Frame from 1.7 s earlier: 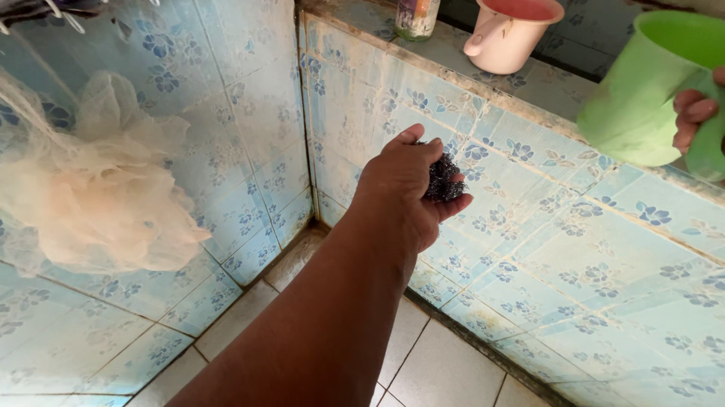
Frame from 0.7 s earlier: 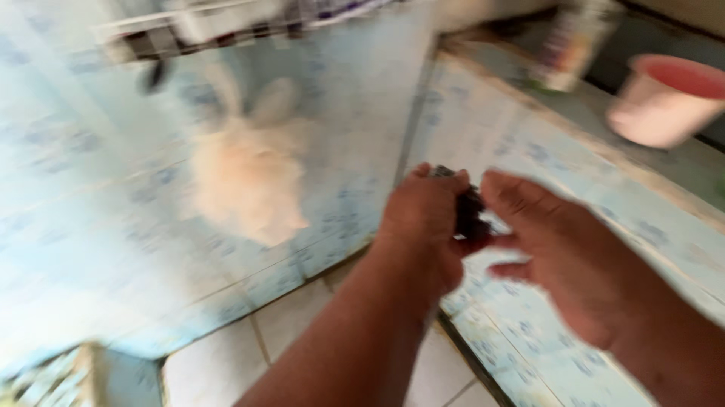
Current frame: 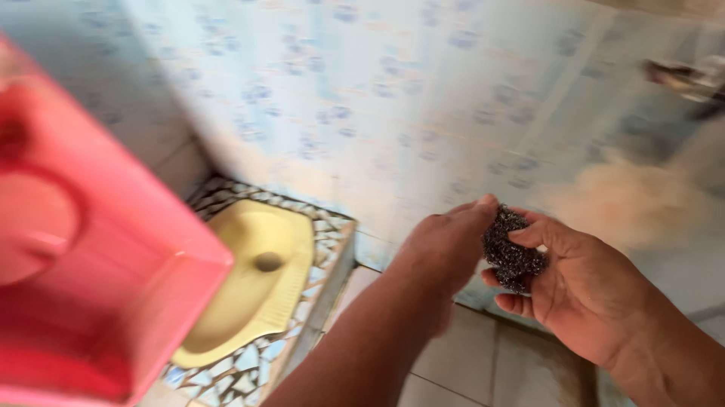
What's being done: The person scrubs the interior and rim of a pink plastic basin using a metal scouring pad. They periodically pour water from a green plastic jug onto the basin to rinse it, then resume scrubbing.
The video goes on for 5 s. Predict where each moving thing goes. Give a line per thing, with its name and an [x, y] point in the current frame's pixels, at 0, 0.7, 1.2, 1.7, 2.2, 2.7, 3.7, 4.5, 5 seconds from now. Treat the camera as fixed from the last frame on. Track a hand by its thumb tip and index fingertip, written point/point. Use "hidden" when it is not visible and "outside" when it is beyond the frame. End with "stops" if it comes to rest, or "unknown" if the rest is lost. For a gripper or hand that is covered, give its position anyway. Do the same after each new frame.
metal scouring pad: [512, 249] [262, 211] [193, 186] [140, 200] [107, 249] [87, 222] outside outside outside
pink plastic basin: [79, 254] [79, 254] [79, 254] outside outside outside outside outside outside
left hand: [486, 195]/[493, 205] [21, 196]/[21, 189] outside outside outside outside outside outside outside
right hand: [518, 231]/[497, 222] [247, 189]/[259, 184] [181, 167]/[178, 156] [127, 183]/[123, 183] [91, 237]/[96, 230] [63, 204]/[72, 206] outside outside outside

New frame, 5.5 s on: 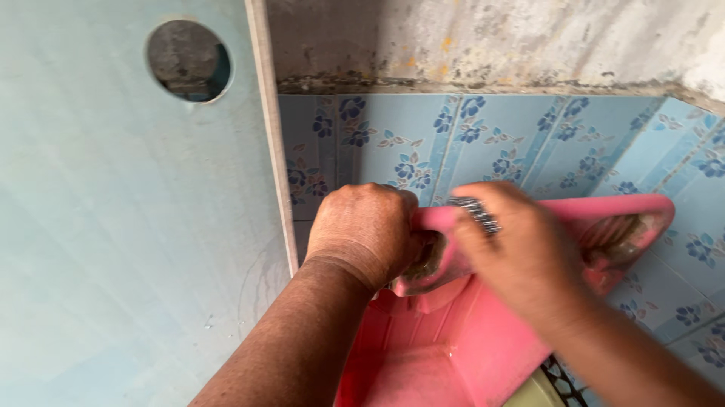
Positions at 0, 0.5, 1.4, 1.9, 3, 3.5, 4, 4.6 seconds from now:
metal scouring pad: [476, 214] [424, 211] [492, 203] [591, 209] [461, 205] [540, 203] [527, 202] [529, 207]
left hand: [421, 243]/[399, 234] [400, 235]/[385, 225] [448, 244]/[406, 222] [447, 250]/[402, 226] [438, 233]/[407, 218] [454, 250]/[407, 222] [447, 253]/[396, 222] [451, 255]/[399, 225]
right hand: [455, 216]/[459, 193] [417, 213]/[421, 187] [474, 200]/[474, 191] [570, 203]/[564, 191] [455, 208]/[458, 180] [526, 203]/[527, 201] [503, 192]/[513, 206] [505, 199]/[519, 209]

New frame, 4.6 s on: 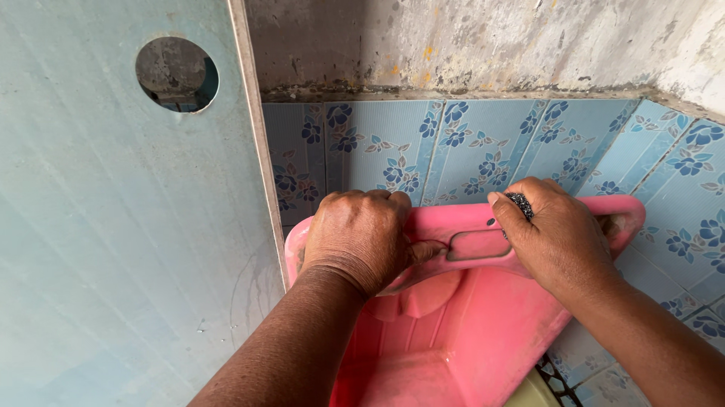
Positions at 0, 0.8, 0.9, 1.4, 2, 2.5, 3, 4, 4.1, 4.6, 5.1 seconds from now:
metal scouring pad: [518, 208] [486, 204] [479, 201] [488, 205] [500, 210] [507, 209] [514, 210] [503, 206] [499, 205] [517, 202] [511, 212]
pink plastic basin: [459, 305] [436, 304] [433, 303] [442, 308] [451, 309] [456, 307] [459, 308] [452, 306] [449, 305] stops
left hand: [442, 255]/[392, 227] [412, 257]/[362, 232] [406, 257]/[354, 235] [414, 261]/[363, 235] [425, 258]/[376, 232] [431, 258]/[383, 229] [436, 257]/[389, 227] [420, 259]/[375, 233] [414, 263]/[369, 234] [342, 250]/[340, 251] [366, 267]/[364, 228]
right hand: [494, 201]/[508, 210] [461, 198]/[476, 198] [455, 199]/[470, 195] [462, 202]/[480, 197] [475, 204]/[490, 201] [483, 204]/[498, 203] [488, 204]/[503, 204] [478, 201]/[493, 199] [475, 201]/[490, 199] [491, 195]/[508, 193] [494, 188]/[495, 192]

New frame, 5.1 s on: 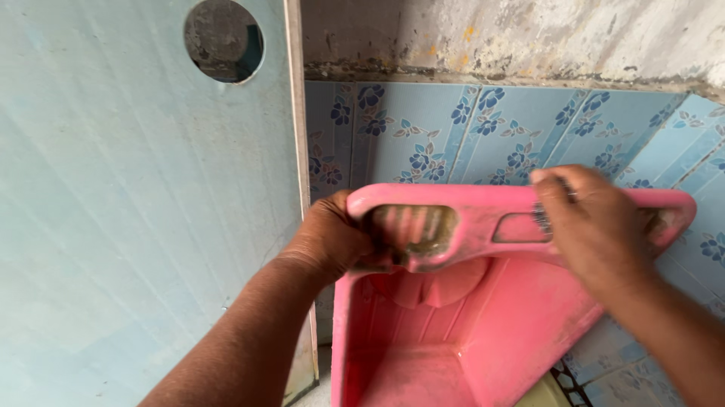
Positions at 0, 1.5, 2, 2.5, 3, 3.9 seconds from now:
metal scouring pad: [548, 207] [453, 196] [598, 217] [553, 207] [503, 196] [591, 219]
pink plastic basin: [476, 294] [472, 302] [493, 295] stops
left hand: [388, 255]/[388, 215] [436, 211]/[418, 176] [490, 234]/[424, 220] [474, 231]/[414, 212] [471, 228]/[407, 211] [486, 251]/[425, 225]
right hand: [531, 181]/[531, 185] [459, 211]/[448, 192] [597, 185]/[589, 196] [607, 183]/[605, 181] [495, 192]/[496, 177] [589, 187]/[575, 189]

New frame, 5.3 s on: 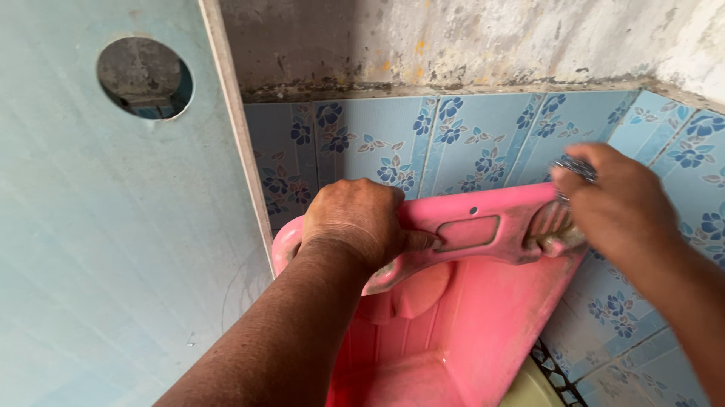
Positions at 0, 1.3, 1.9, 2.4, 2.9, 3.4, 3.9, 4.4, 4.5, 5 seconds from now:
metal scouring pad: [574, 173] [576, 183] [503, 207] [450, 195] [544, 198] [485, 183] [477, 179] [544, 174] [543, 173] [454, 221]
pink plastic basin: [447, 296] [443, 295] [455, 300] stops
left hand: [437, 247]/[391, 226] [427, 248]/[385, 225] [446, 253]/[399, 226] [424, 269]/[403, 223] [426, 267]/[396, 222] [435, 271]/[407, 226] [423, 273]/[390, 229] [436, 268]/[405, 222] [439, 270]/[407, 223] [434, 265]/[404, 219]
right hand: [546, 169]/[564, 149] [561, 179]/[565, 167] [483, 204]/[488, 185] [437, 200]/[452, 174] [525, 182]/[531, 182] [458, 180]/[466, 173] [444, 187]/[459, 153] [519, 175]/[533, 160] [521, 172]/[533, 158] [438, 237]/[447, 182]

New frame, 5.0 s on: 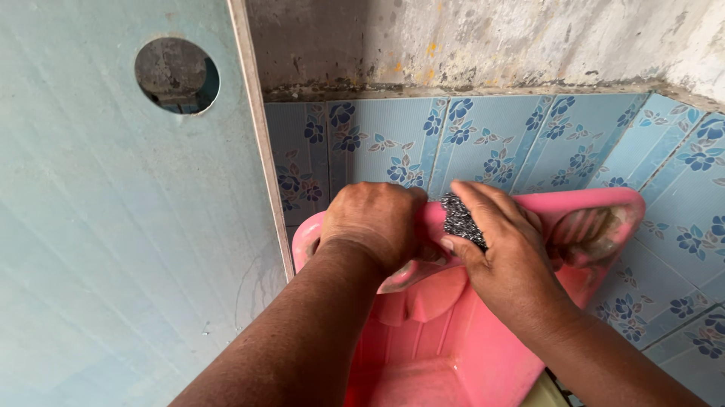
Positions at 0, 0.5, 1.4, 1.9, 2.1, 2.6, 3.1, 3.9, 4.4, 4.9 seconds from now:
metal scouring pad: [462, 222] [539, 162] [478, 200] [571, 183] [518, 185] [562, 192] [472, 203] [512, 201] [493, 187] [506, 182]
left hand: [442, 264]/[413, 219] [443, 268]/[412, 226] [441, 264]/[415, 223] [444, 266]/[414, 224] [442, 267]/[410, 224] [447, 268]/[414, 226] [437, 262]/[405, 222] [440, 265]/[406, 221] [433, 265]/[398, 224] [441, 270]/[406, 229]
right hand: [446, 237]/[455, 184] [512, 161]/[542, 143] [455, 219]/[465, 177] [561, 191]/[560, 166] [526, 192]/[516, 167] [539, 192]/[563, 172] [457, 207]/[469, 177] [495, 208]/[504, 178] [483, 194]/[491, 171] [478, 173]/[488, 163]

